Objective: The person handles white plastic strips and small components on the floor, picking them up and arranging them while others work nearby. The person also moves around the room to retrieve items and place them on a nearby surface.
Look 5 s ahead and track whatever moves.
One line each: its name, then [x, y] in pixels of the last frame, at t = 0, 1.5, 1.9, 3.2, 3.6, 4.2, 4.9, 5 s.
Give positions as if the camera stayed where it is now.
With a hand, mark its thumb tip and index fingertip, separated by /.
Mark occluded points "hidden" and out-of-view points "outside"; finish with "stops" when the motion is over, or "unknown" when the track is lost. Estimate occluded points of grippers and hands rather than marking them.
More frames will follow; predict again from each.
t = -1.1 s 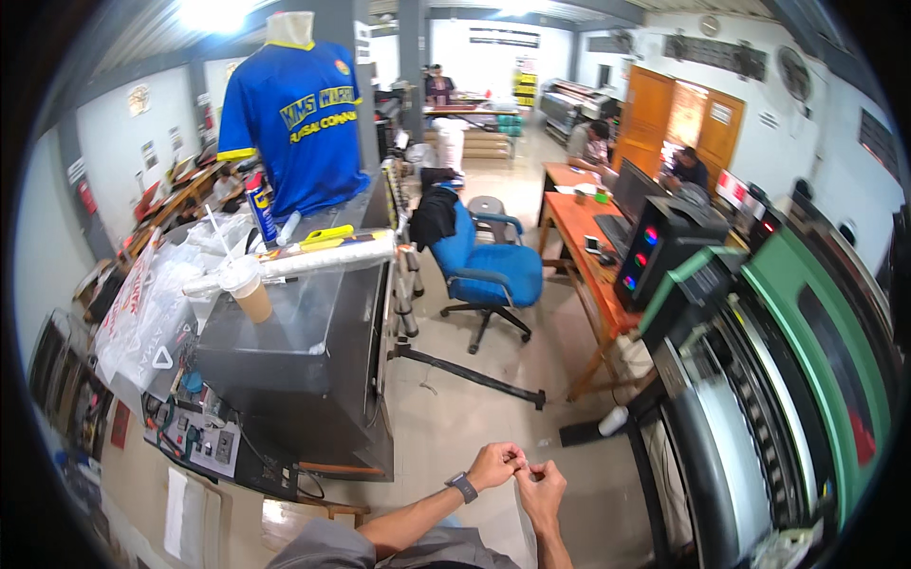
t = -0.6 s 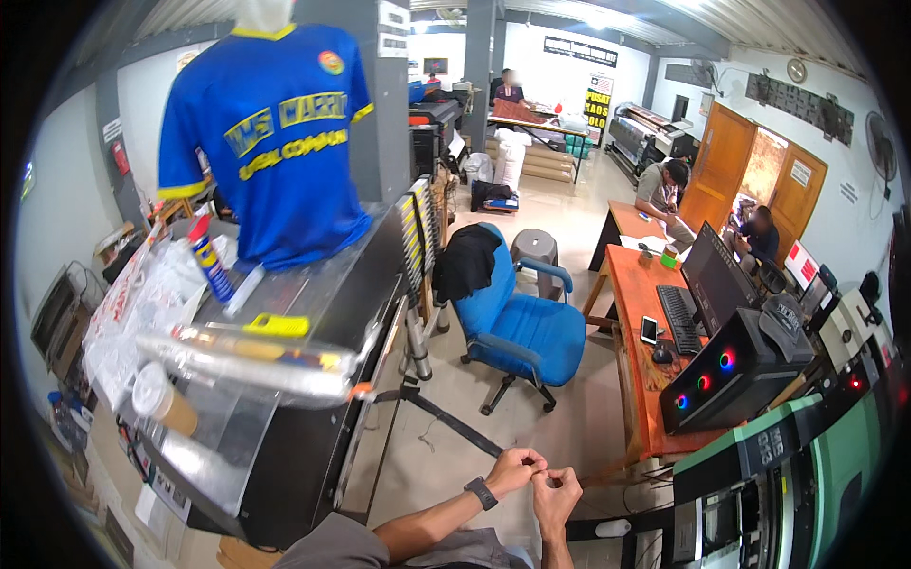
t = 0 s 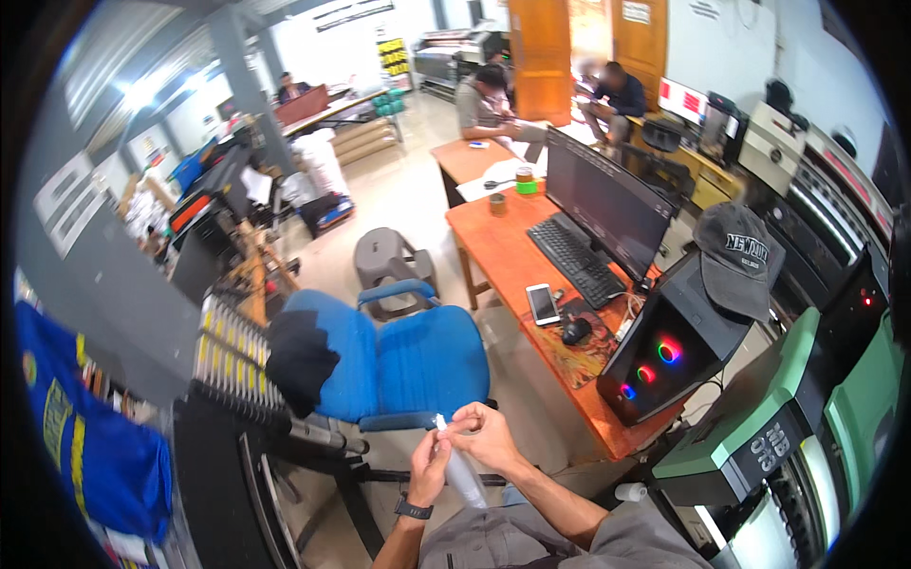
white plastic-wrapped roll: [463, 475] [431, 276] [435, 284] [411, 313] [394, 316] [359, 334] [325, 367] [317, 363]
black keyboard: [575, 260] [575, 260] [575, 260] [572, 241] [545, 230] [457, 218] stops
left hand: [447, 441]/[455, 434] [416, 251]/[416, 253] [413, 269]/[410, 271] [393, 313]/[389, 316] [393, 309]/[390, 313] [352, 322]/[353, 328] [314, 354]/[318, 357] [305, 356]/[308, 360]
right hand: [444, 434]/[455, 422] [449, 343]/[455, 338] [578, 302]/[573, 303] [628, 300]/[628, 297] [595, 308]/[606, 302] [486, 332]/[489, 326] [442, 308]/[437, 305] [396, 336]/[392, 337]

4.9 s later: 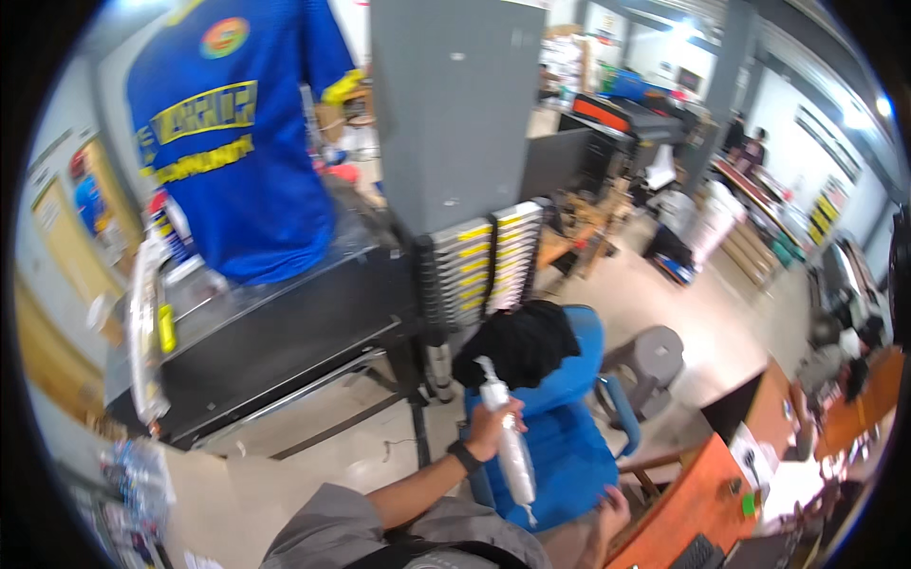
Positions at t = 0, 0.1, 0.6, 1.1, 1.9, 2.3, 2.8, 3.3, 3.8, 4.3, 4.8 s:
white plastic-wrapped roll: [510, 445] [511, 437] [551, 418] [643, 447] [637, 524] [622, 511] [706, 538] [712, 521] stops
blue office chair: [548, 434] [548, 434] [548, 434] [548, 434] [548, 434] [548, 434] [548, 434] [548, 434] [549, 426] [561, 454] [564, 456]
left hand: [526, 404]/[523, 406] [520, 395]/[516, 396] [529, 356]/[539, 361] [637, 365]/[642, 377] [690, 445]/[682, 456] [629, 510]/[636, 497] [526, 444]/[538, 432] [481, 301]/[477, 276] [506, 326]/[502, 308] [520, 389]/[523, 360] [520, 388]/[523, 360]
right hand: [609, 504]/[612, 495] [569, 481]/[568, 471] [564, 487]/[575, 476] [627, 545]/[621, 544] [584, 545]/[601, 544] [564, 521]/[573, 524] [684, 515]/[682, 520] [546, 486]/[566, 494] [468, 485]/[480, 481] [506, 529]/[511, 527] [506, 530]/[511, 528]

